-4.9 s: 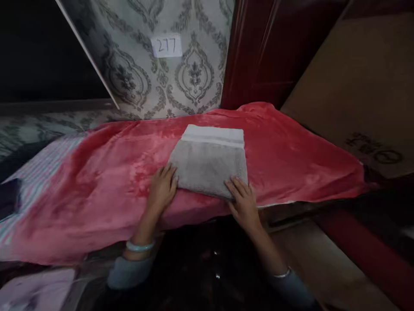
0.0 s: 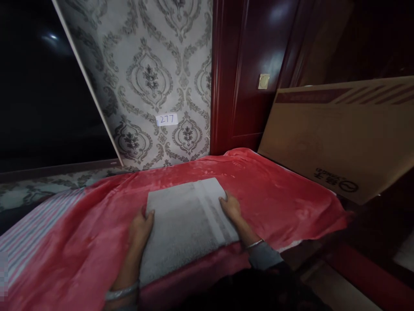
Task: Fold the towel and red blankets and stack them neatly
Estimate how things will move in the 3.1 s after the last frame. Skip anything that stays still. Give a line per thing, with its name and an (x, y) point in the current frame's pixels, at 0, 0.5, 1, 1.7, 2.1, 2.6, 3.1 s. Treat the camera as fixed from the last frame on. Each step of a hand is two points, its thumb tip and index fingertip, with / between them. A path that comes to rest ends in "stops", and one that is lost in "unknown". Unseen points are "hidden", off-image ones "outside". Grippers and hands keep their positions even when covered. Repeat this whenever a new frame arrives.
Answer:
folded grey towel with white band: (188, 225) (186, 226) (186, 223) (214, 206) (219, 205) (214, 217) (227, 219)

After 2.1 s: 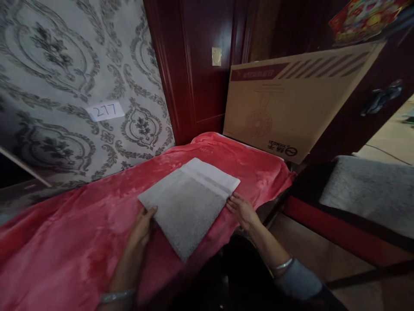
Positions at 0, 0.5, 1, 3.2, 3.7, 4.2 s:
folded grey towel with white band: (189, 202) (186, 215) (199, 213) (374, 178) outside outside
left hand: (161, 204)/(157, 198) (152, 231)/(151, 224) (165, 236)/(160, 224) (278, 104)/(287, 104) (373, 137)/(362, 135) (377, 139)/(370, 130)
right hand: (228, 197)/(228, 194) (218, 201)/(219, 196) (225, 195)/(226, 187) outside outside unknown

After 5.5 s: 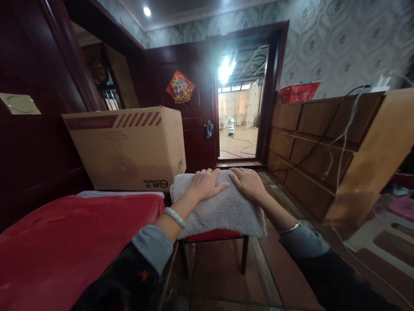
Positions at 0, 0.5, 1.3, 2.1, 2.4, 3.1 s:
left hand: (230, 185)/(220, 173) (194, 188)/(190, 179) (225, 196)/(218, 171) (222, 201)/(217, 170) (206, 210)/(205, 176) unknown
right hand: (230, 174)/(230, 173) (231, 174)/(230, 172) (224, 187)/(224, 170) (228, 177)/(226, 167) (229, 181)/(227, 172) (198, 240)/(188, 224)

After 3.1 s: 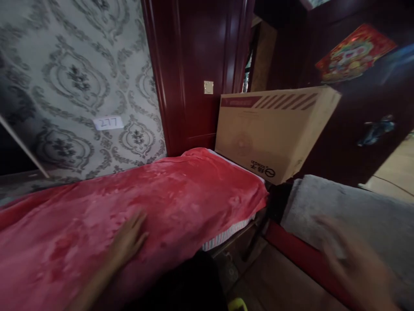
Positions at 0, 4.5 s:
left hand: (144, 230)/(145, 217) outside
right hand: (320, 238)/(313, 216) (143, 209)/(148, 211)

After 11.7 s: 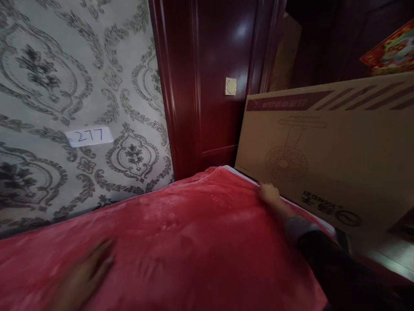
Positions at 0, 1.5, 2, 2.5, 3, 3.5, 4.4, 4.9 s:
red plush blanket: (168, 255) (172, 245) (167, 251) (171, 248) (176, 244) (166, 247) (166, 245) hidden
left hand: (108, 257)/(113, 238) (177, 224)/(177, 211) (176, 223)/(175, 211) (175, 222)/(174, 210) (176, 216)/(175, 208) (188, 290)/(194, 263) (188, 299)/(194, 270) (189, 300)/(195, 270)
right hand: (261, 189)/(257, 186) (225, 168)/(225, 169) (228, 177)/(230, 171) unknown

